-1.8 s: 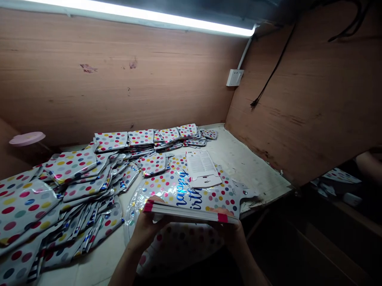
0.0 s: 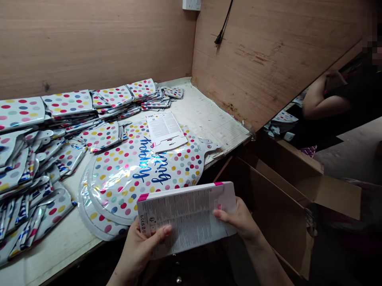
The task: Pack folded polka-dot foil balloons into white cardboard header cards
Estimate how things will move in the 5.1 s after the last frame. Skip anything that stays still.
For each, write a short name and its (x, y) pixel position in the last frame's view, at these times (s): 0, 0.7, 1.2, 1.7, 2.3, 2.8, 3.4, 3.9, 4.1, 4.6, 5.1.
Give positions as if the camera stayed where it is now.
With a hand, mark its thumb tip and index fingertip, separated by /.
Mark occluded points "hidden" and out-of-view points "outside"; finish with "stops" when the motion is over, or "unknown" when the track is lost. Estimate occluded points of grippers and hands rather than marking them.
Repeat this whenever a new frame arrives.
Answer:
thick stack of white card packs: (187, 218) (186, 223) (188, 224) (192, 222) (200, 235) (196, 229) (193, 225) (194, 224) (193, 228) (198, 234) (201, 234)
left hand: (171, 224)/(163, 213) (171, 230)/(163, 217) (172, 232)/(166, 220) (179, 238)/(175, 232) (173, 236)/(172, 220) (171, 234)/(168, 217) (178, 234)/(172, 222) (183, 237)/(179, 228) (177, 233)/(173, 220) (176, 235)/(173, 220) (172, 234)/(172, 219)
right hand: (216, 209)/(211, 199) (216, 213)/(211, 205) (216, 216)/(214, 209) (213, 211)/(215, 202) unknown

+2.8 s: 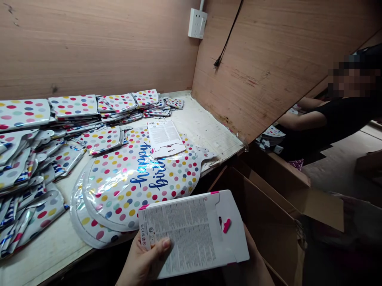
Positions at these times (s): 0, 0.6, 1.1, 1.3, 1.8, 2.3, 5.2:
thick stack of white card packs: (192, 234) (189, 231) (190, 230) (189, 233) (194, 239) (197, 239) (182, 233)
small pink cardboard tab: (227, 226) (227, 226) (227, 226) (227, 226) (227, 226) (227, 226) (220, 234)
left hand: (168, 238)/(164, 222) (175, 239)/(169, 227) (179, 241)/(175, 233) (174, 237)/(169, 226) (173, 239)/(169, 225) (169, 238)/(168, 225) unknown
right hand: (229, 228)/(216, 216) (216, 223)/(213, 214) (211, 220)/(214, 211) (218, 225)/(213, 219) (231, 218)/(214, 216) (225, 234)/(218, 225) (216, 225)/(218, 229)

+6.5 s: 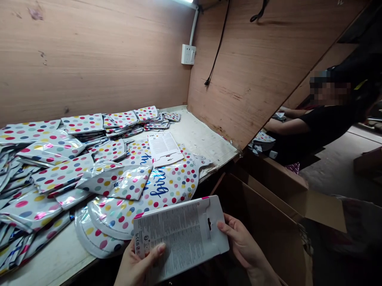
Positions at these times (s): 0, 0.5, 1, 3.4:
thick stack of white card packs: (180, 237) (181, 234) (182, 240) (181, 229)
left hand: (163, 242)/(153, 224) (164, 241)/(154, 226) (163, 244)/(157, 227) (170, 235)/(159, 225)
right hand: (219, 220)/(213, 216) (216, 219)/(213, 219) (219, 226)/(210, 219) (215, 213)/(214, 219)

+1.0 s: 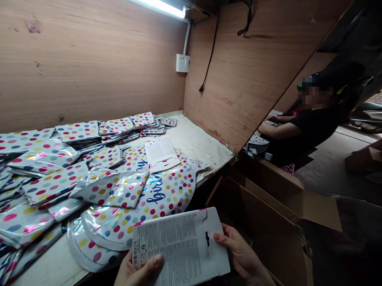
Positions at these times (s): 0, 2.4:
thick stack of white card packs: (179, 248) (178, 237)
left hand: (159, 253)/(153, 236) (166, 243)/(156, 234)
right hand: (215, 231)/(207, 225) (212, 218)/(211, 225)

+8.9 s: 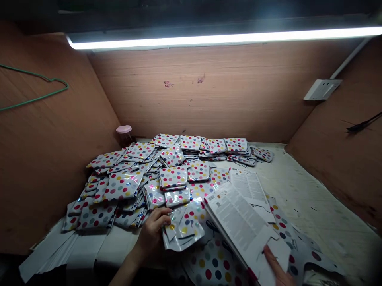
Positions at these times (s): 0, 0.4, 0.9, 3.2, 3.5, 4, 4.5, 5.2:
white header card sleeve: hidden hidden hidden (182, 220) (184, 220) (197, 223) (212, 235) (215, 228)
folded polka-dot foil balloon: (184, 226) (177, 233) (172, 234) (266, 263) (262, 282) hidden hidden hidden
left hand: (170, 222)/(172, 225) (164, 227)/(166, 234) (157, 226)/(160, 218) (164, 217)/(187, 192) (172, 219)/(195, 197) (186, 221)/(210, 206) (192, 217)/(218, 216) (213, 254)/(218, 234)

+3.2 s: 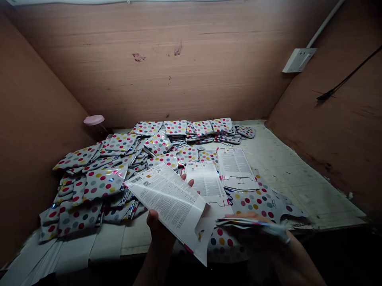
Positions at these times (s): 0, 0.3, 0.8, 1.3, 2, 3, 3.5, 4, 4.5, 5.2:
white header card sleeve: (173, 207) (175, 205) (189, 205) (205, 213) (207, 205) (207, 206) (206, 205) (209, 205) (208, 210) (209, 210)
folded polka-dot foil balloon: (254, 226) (250, 242) hidden hidden hidden hidden hidden hidden hidden hidden
left hand: (151, 208)/(176, 178) (162, 208)/(184, 181) (177, 206)/(200, 187) (184, 201)/(208, 195) (207, 228)/(210, 210) (205, 224)/(209, 209) (203, 222)/(210, 209) (204, 227)/(208, 224) (199, 242)/(206, 237) (196, 232)/(204, 213)
right hand: (249, 227)/(237, 218) (218, 227)/(204, 216) (205, 240)/(193, 209) (195, 234)/(189, 211) (222, 220)/(218, 219) (223, 224)/(222, 229) (217, 219)/(217, 224) (222, 243)/(214, 229) (224, 245)/(211, 236) (215, 234)/(210, 224)

